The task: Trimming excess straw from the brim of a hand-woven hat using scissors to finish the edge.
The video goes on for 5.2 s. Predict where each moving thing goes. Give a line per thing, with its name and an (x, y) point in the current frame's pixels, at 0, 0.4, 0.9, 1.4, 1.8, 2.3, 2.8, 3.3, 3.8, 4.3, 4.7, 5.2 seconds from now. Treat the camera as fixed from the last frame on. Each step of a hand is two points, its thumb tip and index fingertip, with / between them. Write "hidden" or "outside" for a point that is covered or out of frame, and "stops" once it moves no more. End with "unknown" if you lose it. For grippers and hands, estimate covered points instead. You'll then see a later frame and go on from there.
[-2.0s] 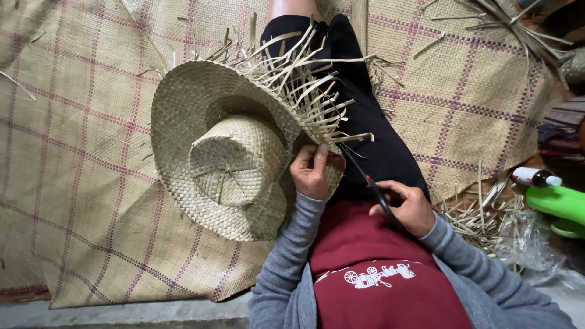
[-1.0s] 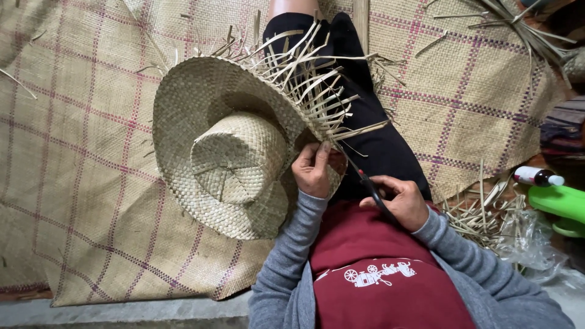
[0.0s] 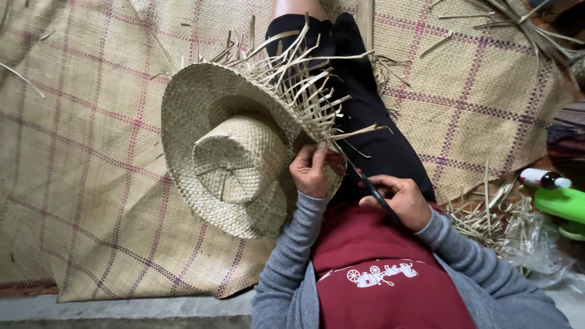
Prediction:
woven straw hat: (243, 150) (242, 153) (241, 154) (242, 154) (241, 153) (241, 154) (241, 155) (242, 156) (233, 155) (230, 152) (228, 169) (231, 159)
black-handled scissors: (362, 175) (359, 173) (358, 172) (359, 175) (357, 172) (357, 171) (360, 172) (349, 175) (348, 169) (346, 175) (356, 180) (363, 177)
left hand: (324, 145)/(327, 152) (321, 145)/(324, 151) (320, 145)/(324, 151) (323, 145)/(324, 151) (323, 144)/(327, 150) (324, 144)/(326, 149) (325, 145)/(318, 145) (307, 136)/(289, 127) (311, 127)/(286, 109) (294, 140)/(280, 127) (302, 134)/(283, 132) (297, 136)/(308, 159)
right hand: (363, 204)/(364, 186) (362, 204)/(363, 185) (360, 201)/(362, 182) (360, 208)/(364, 184) (359, 201)/(361, 181) (359, 200)/(362, 182) (360, 206)/(364, 180) (350, 204)/(356, 178) (350, 201)/(357, 176) (354, 206)/(356, 181) (359, 212)/(364, 181) (363, 215)/(366, 182)

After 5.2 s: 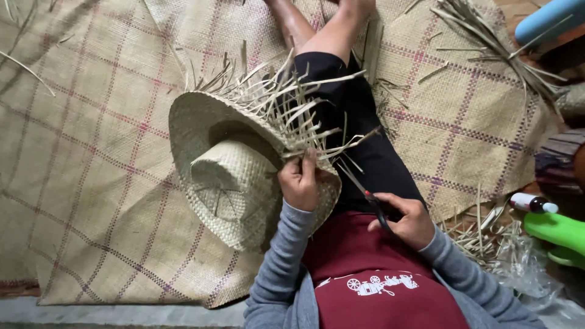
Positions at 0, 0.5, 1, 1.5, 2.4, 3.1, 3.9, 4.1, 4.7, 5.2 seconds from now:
left hand: (309, 151)/(318, 173) (318, 157)/(324, 169) (326, 160)/(330, 172) (327, 159)/(330, 169) (322, 157)/(327, 167) (323, 156)/(327, 166) (322, 155)/(327, 165) (321, 156)/(326, 165) (322, 156)/(323, 164) (329, 157)/(330, 161)
right hand: (366, 232)/(371, 200) (366, 224)/(372, 198) (362, 221)/(368, 197) (366, 219)/(369, 199) (367, 216)/(371, 196) (371, 217)/(373, 195) (367, 215)/(369, 196) (367, 218)/(369, 199) (368, 224)/(372, 194) (364, 215)/(371, 189)

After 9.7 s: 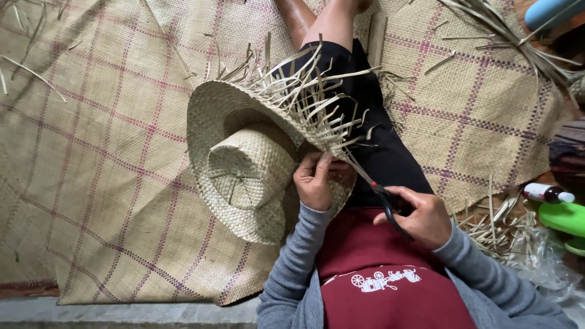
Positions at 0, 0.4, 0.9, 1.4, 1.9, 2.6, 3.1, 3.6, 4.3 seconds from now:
black-handled scissors: (375, 186) (369, 184) (367, 180) (364, 179) (367, 178) (371, 179) (364, 174) (366, 174) (375, 171)
left hand: (326, 156)/(329, 161) (326, 155)/(330, 160) (329, 155)/(333, 160) (329, 154)/(332, 158) (330, 156)/(333, 159) (330, 156)/(333, 158) (334, 154)/(335, 157) (309, 136)/(315, 147) (327, 140)/(331, 147)
right hand: (374, 221)/(382, 192) (370, 218)/(379, 190) (368, 211)/(374, 187) (368, 209)/(375, 184) (373, 210)/(374, 188) (371, 215)/(375, 184) (366, 205)/(375, 179) (372, 204)/(379, 178) (381, 204)/(387, 175)

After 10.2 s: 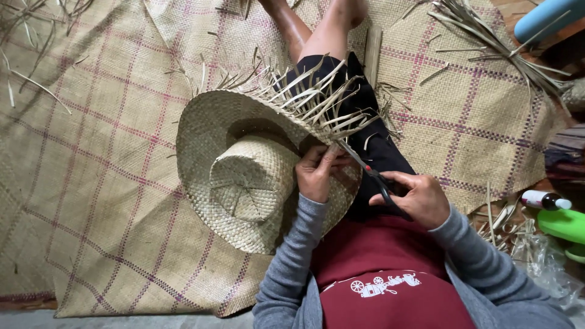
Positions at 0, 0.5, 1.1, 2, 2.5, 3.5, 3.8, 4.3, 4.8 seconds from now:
left hand: (333, 148)/(335, 152) (334, 148)/(337, 152) (331, 148)/(334, 151) (316, 132)/(319, 137) (329, 139)/(332, 149) (328, 138)/(334, 145) (329, 136)/(334, 143) (329, 136)/(334, 143) (330, 134)/(333, 139)
right hand: (376, 202)/(381, 179) (378, 199)/(381, 178) (382, 201)/(383, 176) (378, 203)/(383, 177) (378, 198)/(384, 173) (381, 195)/(384, 173) stops

